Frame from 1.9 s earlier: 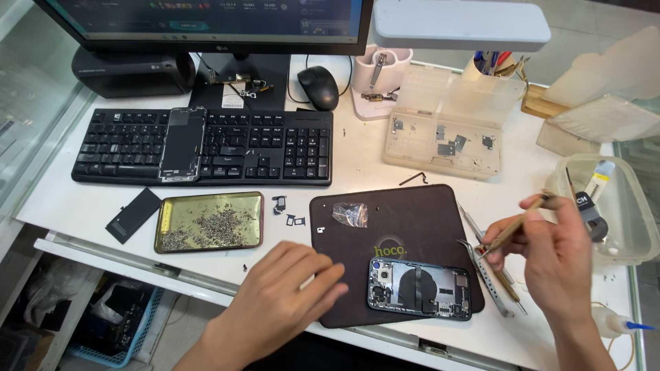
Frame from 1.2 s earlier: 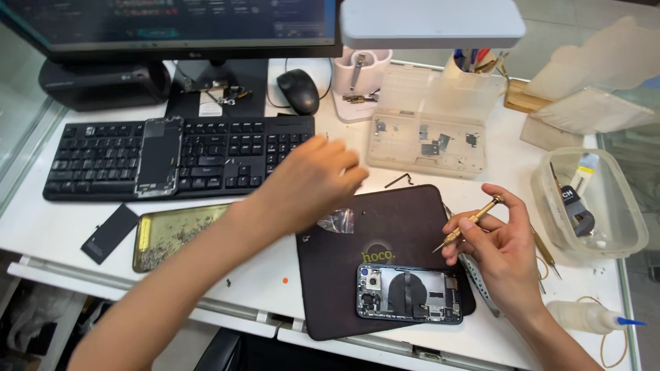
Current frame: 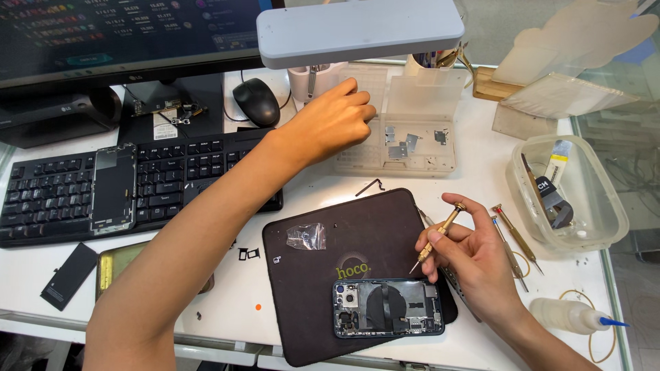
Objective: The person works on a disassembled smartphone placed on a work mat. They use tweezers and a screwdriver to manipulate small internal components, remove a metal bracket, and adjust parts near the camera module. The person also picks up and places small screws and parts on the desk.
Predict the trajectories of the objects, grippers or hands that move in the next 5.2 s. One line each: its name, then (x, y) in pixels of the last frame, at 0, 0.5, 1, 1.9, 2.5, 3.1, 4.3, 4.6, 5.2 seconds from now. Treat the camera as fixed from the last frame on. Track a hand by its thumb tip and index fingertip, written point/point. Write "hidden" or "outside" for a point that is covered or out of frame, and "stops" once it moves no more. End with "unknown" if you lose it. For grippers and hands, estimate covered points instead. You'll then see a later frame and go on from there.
gold precision screwdriver: (438, 236) (439, 237) (447, 250) (390, 335) (384, 361) outside (363, 313) (379, 294) (372, 287)
small metal bracket: hidden hidden (360, 270) (364, 320) (367, 348) (359, 340) hidden hidden hidden
left hand: (348, 132)/(344, 133) (355, 131)/(351, 133) (355, 270)/(360, 266) (354, 321)/(361, 324) (357, 351)/(361, 342) (354, 344)/(356, 343) (337, 351)/(326, 287) (334, 353)/(323, 285) (337, 317)/(329, 301)
right hand: (436, 235)/(441, 198) (438, 236)/(443, 199) (439, 269)/(439, 207) (374, 325)/(373, 306) outside/(372, 347) (368, 352)/(361, 333) (362, 313)/(351, 289) (367, 306)/(370, 302) (358, 306)/(356, 317)

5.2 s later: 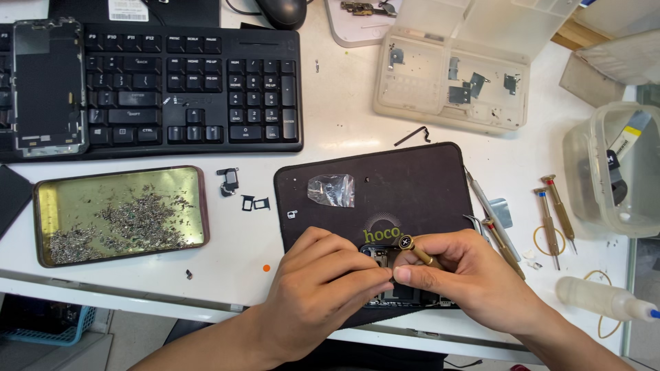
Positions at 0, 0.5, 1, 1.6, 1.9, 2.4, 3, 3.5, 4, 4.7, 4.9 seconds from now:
gold precision screwdriver: (419, 253) (463, 243) (451, 252) (430, 275) (432, 274) (433, 272) (420, 266) (427, 266) (403, 256) (398, 260) (408, 259)
left hand: (390, 292)/(386, 276) (377, 274)/(378, 262) (372, 273)/(376, 254) (389, 285)/(389, 268) (397, 289)/(392, 275) (404, 291)/(395, 278) (416, 302)/(405, 286) (395, 303)/(378, 286) (377, 296)/(373, 251) (369, 296)/(368, 252) (368, 297)/(369, 253)
right hand: (403, 274)/(394, 283) (440, 252)/(434, 248) (434, 259)/(424, 246) (409, 286)/(402, 269) (406, 283)/(401, 271) (405, 292)/(397, 289) (407, 284)/(399, 301) (407, 279)/(433, 289) (392, 270)/(392, 258) (390, 269)/(390, 249) (397, 267)/(393, 251)

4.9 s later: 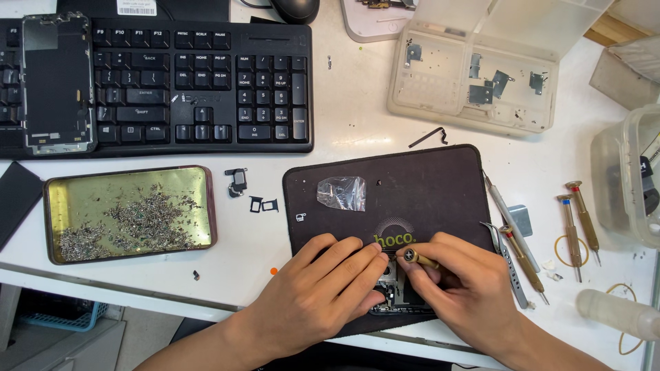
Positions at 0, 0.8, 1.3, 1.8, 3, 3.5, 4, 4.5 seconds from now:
gold precision screwdriver: (421, 260) (489, 256) (461, 235) (441, 240) (445, 266) (452, 256) (457, 237) (456, 237)
left hand: (379, 299)/(382, 254) (380, 298)/(382, 256) (381, 298)/(384, 265) (381, 298)/(383, 265) (391, 280)/(393, 259) (395, 268)/(394, 261) (397, 269)/(399, 259) (386, 276)/(398, 253)
right hand: (409, 267)/(406, 251) (472, 256)/(456, 241) (442, 247)/(478, 191) (421, 254)/(454, 198) (418, 270)/(459, 251) (427, 263)/(466, 239) (438, 246)/(469, 217) (436, 245)/(466, 214)

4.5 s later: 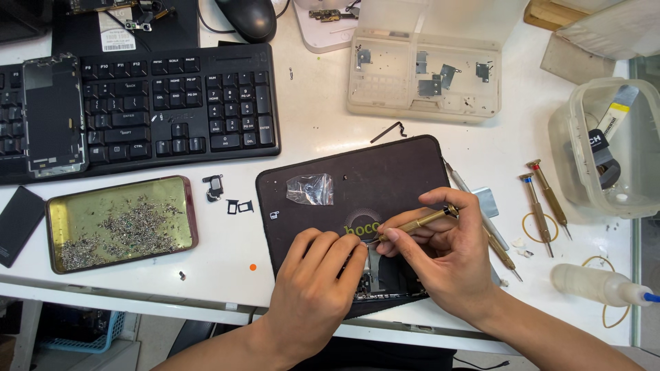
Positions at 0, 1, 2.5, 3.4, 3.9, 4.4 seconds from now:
left hand: (353, 266)/(361, 243) (359, 269)/(355, 245) (359, 276)/(355, 254) (354, 275)/(354, 252) (349, 275)/(354, 251) (374, 309)/(354, 256)
right hand: (398, 234)/(421, 201) (393, 242)/(421, 215) (395, 236)/(414, 203) stops

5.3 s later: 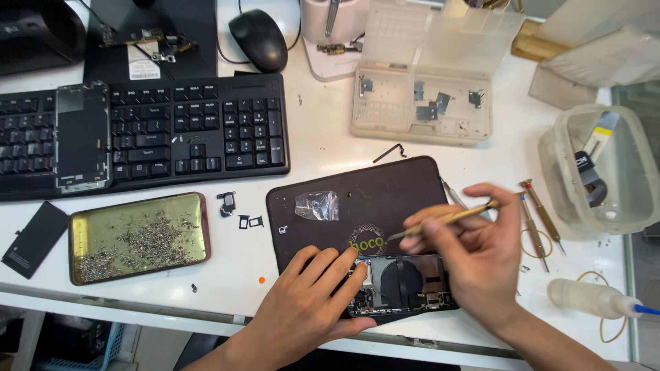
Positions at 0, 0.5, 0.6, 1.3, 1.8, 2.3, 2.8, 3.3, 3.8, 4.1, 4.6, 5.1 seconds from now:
gold precision screwdriver: (445, 220) (443, 78) (443, 79) (452, 84) (434, 197) (433, 196) (433, 197) (413, 250) (404, 248) (404, 248) (402, 249) (373, 261)
right hand: (434, 222)/(464, 193) (425, 69)/(460, 65) (427, 72)/(462, 67) (438, 75)/(473, 64) (427, 193)/(445, 164) (425, 194)/(441, 164) (424, 196)/(442, 165) (395, 255)/(425, 221) (387, 258)/(407, 223) (387, 259)/(406, 225) (385, 259)/(403, 222) (385, 276)/(370, 257)

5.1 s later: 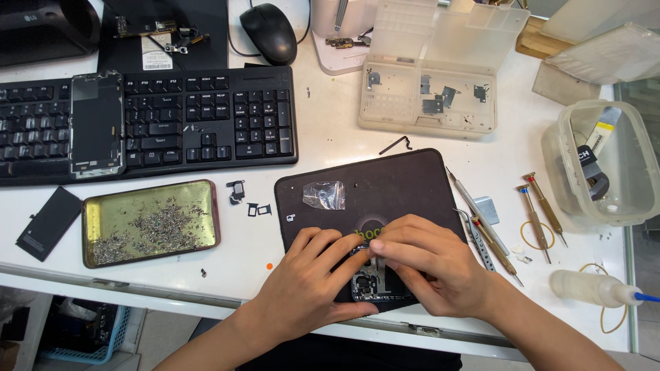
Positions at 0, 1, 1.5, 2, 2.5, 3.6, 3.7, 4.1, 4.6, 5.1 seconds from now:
gold precision screwdriver: (375, 247) (378, 255) (379, 253) (383, 257) (389, 251) (393, 240) (423, 229) (463, 100) (442, 82) (469, 100)
left hand: (371, 315)/(365, 254) (375, 322)/(363, 260) (374, 319)/(362, 259) (372, 323)/(363, 258) (368, 321)/(357, 254) (362, 303)/(351, 237) (362, 305)/(351, 238) (367, 317)/(356, 253) stops
right hand: (386, 264)/(373, 242) (374, 264)/(371, 234) (383, 262)/(375, 235) (374, 266)/(377, 237) (377, 262)/(387, 231) (383, 253)/(401, 215) (402, 235)/(439, 201) (446, 98)/(484, 84) (430, 79)/(458, 67) (453, 100)/(490, 64)

